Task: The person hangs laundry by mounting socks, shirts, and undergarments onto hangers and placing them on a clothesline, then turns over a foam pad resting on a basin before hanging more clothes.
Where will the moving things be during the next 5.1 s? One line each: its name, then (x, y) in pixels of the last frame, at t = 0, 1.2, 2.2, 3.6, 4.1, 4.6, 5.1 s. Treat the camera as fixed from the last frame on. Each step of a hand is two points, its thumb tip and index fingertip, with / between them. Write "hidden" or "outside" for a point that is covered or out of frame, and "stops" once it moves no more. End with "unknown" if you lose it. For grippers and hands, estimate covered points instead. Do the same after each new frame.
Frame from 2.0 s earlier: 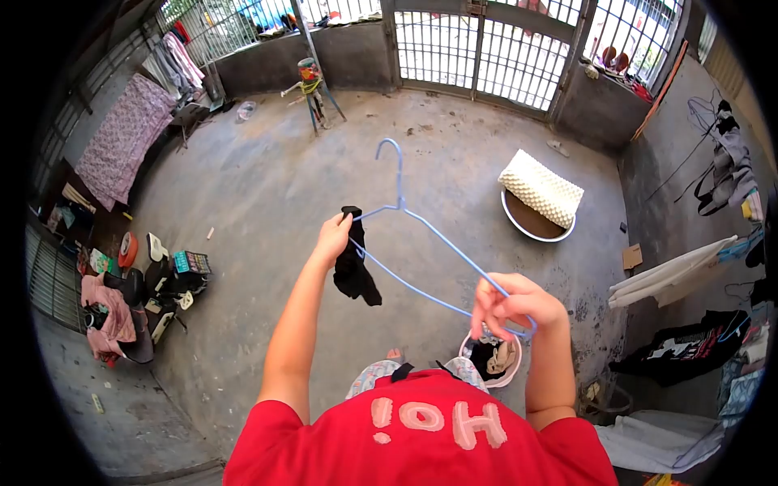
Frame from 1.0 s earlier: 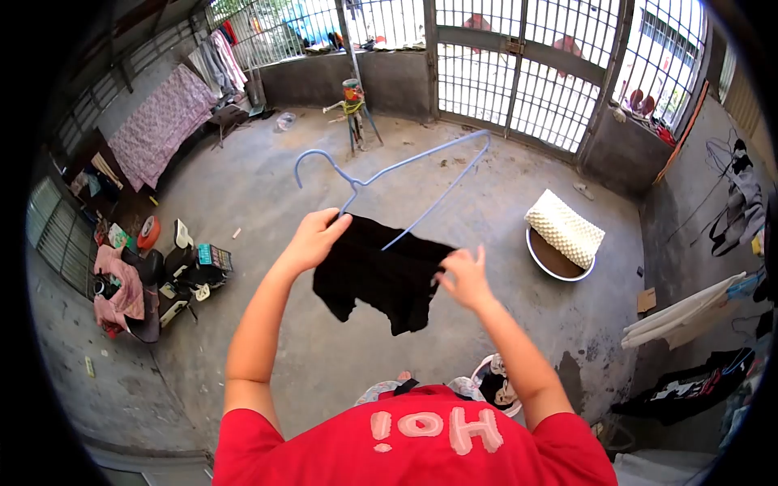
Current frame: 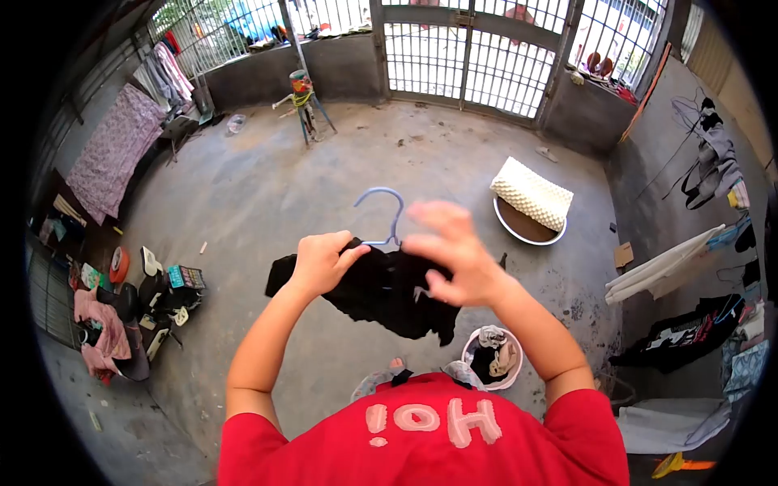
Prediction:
light blue hanger: (389, 241) (378, 237) (406, 184) (605, 224) (638, 206) (684, 210) (710, 191)
black shirt with white logo: (387, 292) (417, 264) (404, 243) (583, 237) (623, 228) (650, 224) (687, 212)
left hand: (364, 248)/(340, 250) (350, 247)/(351, 239) (350, 201)/(343, 197) (571, 198)/(572, 196) (624, 190)/(626, 188) (651, 196)/(657, 190) (695, 188)/(701, 184)
right hand: (432, 282)/(417, 262) (474, 241)/(476, 236) (500, 222)/(499, 216) (631, 264)/(634, 263) (646, 243)/(649, 239) (674, 218)/(678, 214) (700, 206)/(702, 206)

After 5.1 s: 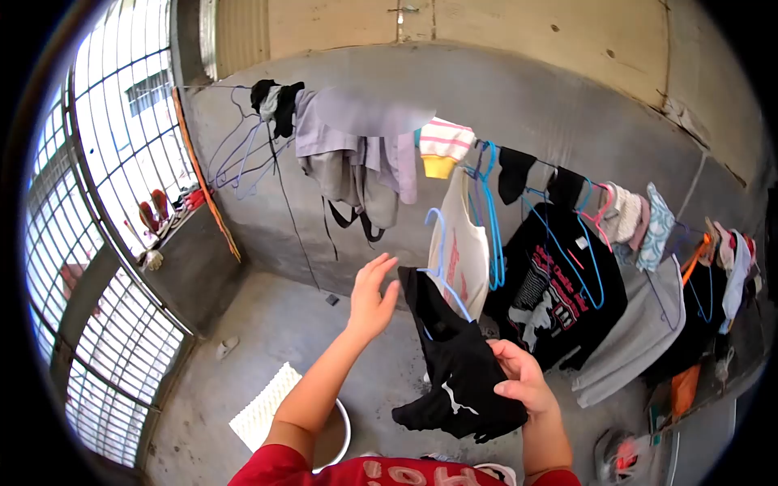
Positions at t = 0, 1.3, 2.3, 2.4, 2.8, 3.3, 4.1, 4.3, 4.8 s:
light blue hanger: (442, 279) (399, 140) (402, 172) (402, 172) hidden hidden hidden hidden hidden
black shirt with white logo: (459, 371) (385, 231) (437, 315) stops
left hand: (395, 282)/(394, 258) (358, 132)/(370, 123) (388, 296)/(398, 293) (417, 354)/(426, 351) (461, 472)/(471, 464) outside outside outside outside
right hand: (498, 387)/(481, 350) (394, 191)/(396, 176) (438, 375)/(440, 362) (462, 421)/(464, 411) outside outside outside outside outside

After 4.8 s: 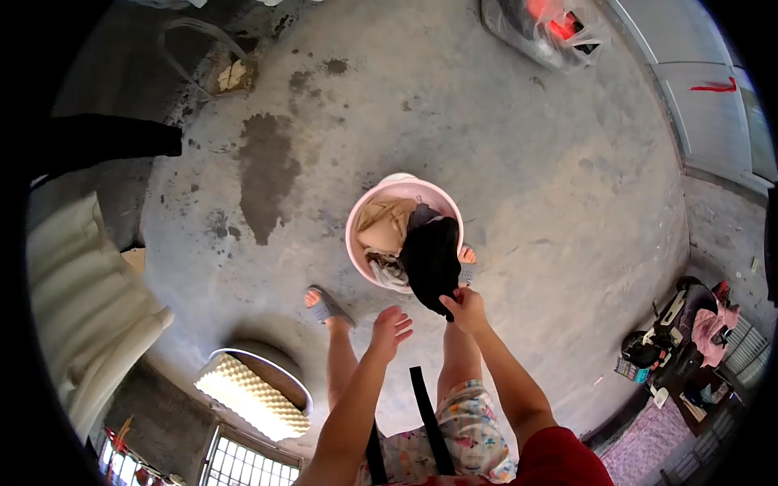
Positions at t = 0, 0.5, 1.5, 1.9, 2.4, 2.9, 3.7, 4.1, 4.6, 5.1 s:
black garment with white trim: (432, 261) (425, 391) (439, 407) (458, 371) (476, 422) (456, 464) (668, 467) (736, 385) (744, 381) (724, 299)
left hand: (400, 304)/(401, 304) (406, 393)/(431, 379) outside (456, 475)/(449, 433) outside outside/(422, 468) unknown
right hand: (443, 300)/(454, 302) (452, 452)/(460, 439) (568, 392)/(583, 356) (569, 362)/(580, 341) (539, 433)/(583, 400) outside unknown

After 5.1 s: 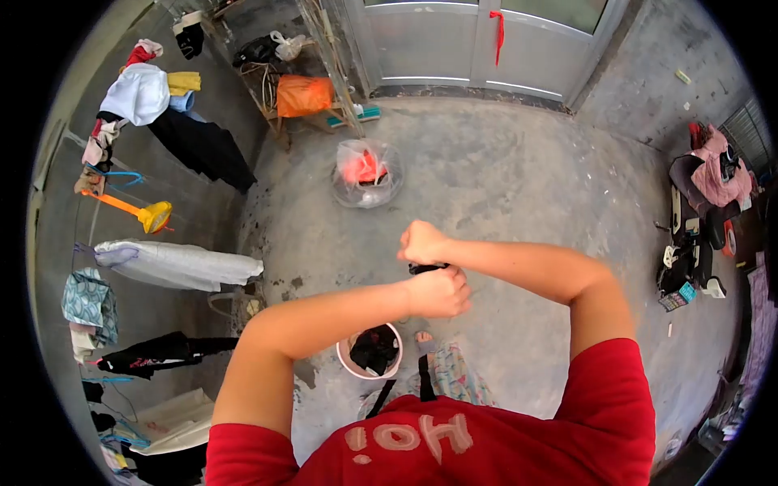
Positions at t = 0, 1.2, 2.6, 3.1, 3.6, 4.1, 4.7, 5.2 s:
black garment with white trim: (429, 267) (307, 404) outside outside (228, 464) (185, 451) (201, 456) (198, 444)
dark blue hanger: (118, 401) (118, 401) (118, 401) (118, 401) (118, 401) (114, 399) (115, 421) (158, 441)
left hand: (450, 303)/(451, 293) (232, 429)/(233, 418) outside outside (201, 462)/(203, 457) (172, 440)/(175, 444) (178, 442)/(181, 443) (173, 428)/(170, 425)
right hand: (400, 255)/(410, 254) (357, 287)/(350, 293) (210, 478)/(214, 479) outside (188, 436)/(185, 428) (130, 415)/(120, 401) (113, 416)/(112, 418) (160, 432)/(157, 435)

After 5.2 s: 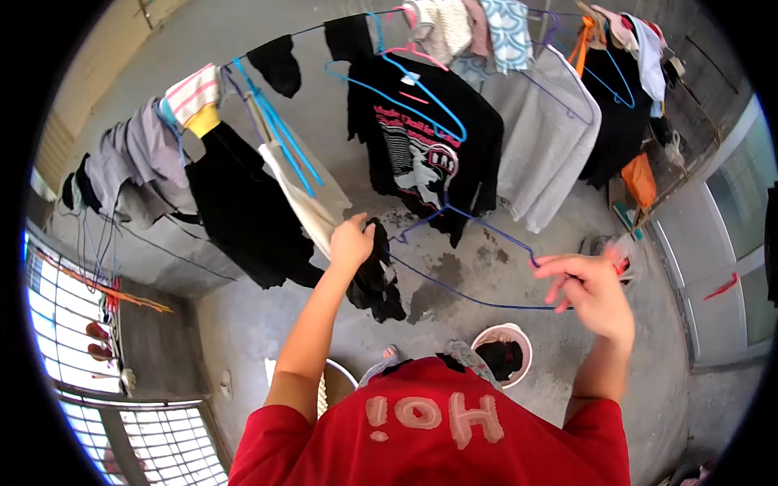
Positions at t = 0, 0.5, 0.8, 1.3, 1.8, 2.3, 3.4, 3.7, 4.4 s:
black garment with white trim: (377, 277) (388, 257) (410, 256) (403, 251) (420, 246) (467, 255) (449, 241) (438, 238) (413, 235)
dark blue hanger: (462, 249) (436, 244) (428, 225) (492, 216) (444, 209) (460, 195) (426, 150) (408, 153) (411, 159)
left hand: (373, 224)/(366, 213) (369, 189)/(365, 186) (400, 187)/(398, 178) (430, 173)/(423, 167) (384, 190)/(380, 188) (430, 203)/(427, 189) (344, 176)/(339, 148) (335, 161)/(330, 158) (346, 151)/(343, 148)
right hand: (569, 282)/(543, 271) (500, 288)/(479, 272) (480, 272)/(460, 257) (452, 248)/(436, 239) (533, 243)/(539, 236) (521, 219)/(519, 204) (490, 190)/(488, 178) (493, 206)/(496, 188) (467, 208)/(472, 211)

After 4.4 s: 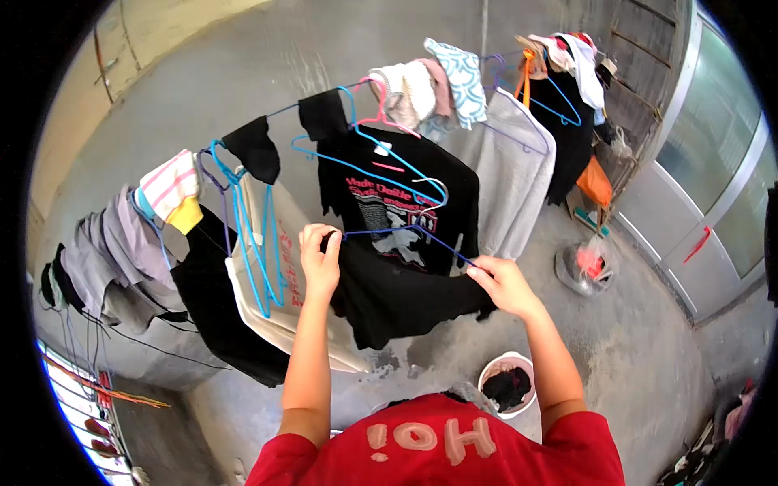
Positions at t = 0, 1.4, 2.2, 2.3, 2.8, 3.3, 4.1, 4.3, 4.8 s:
black garment with white trim: (401, 295) (319, 257) stops
dark blue hanger: (411, 234) hidden hidden hidden hidden hidden (319, 160) stops
maroon and black garment: (507, 386) (507, 386) (507, 386) (511, 384) (539, 384) (604, 388) (590, 375) (566, 378) (549, 384)
left hand: (341, 234)/(337, 231) (456, 364)/(450, 350) (480, 421)/(474, 418) (477, 422)/(470, 419) (506, 399)/(503, 398) (565, 390)/(567, 372) (544, 372)/(533, 370) (494, 370)/(480, 363) (491, 365)/(485, 361)
right hand: (470, 268)/(473, 269) (486, 395)/(486, 394) (503, 380)/(514, 372) (496, 383)/(506, 372) (543, 399)/(547, 395) (646, 388)/(642, 384) (637, 362)/(638, 355) (620, 365)/(625, 356) (617, 355)/(611, 353)

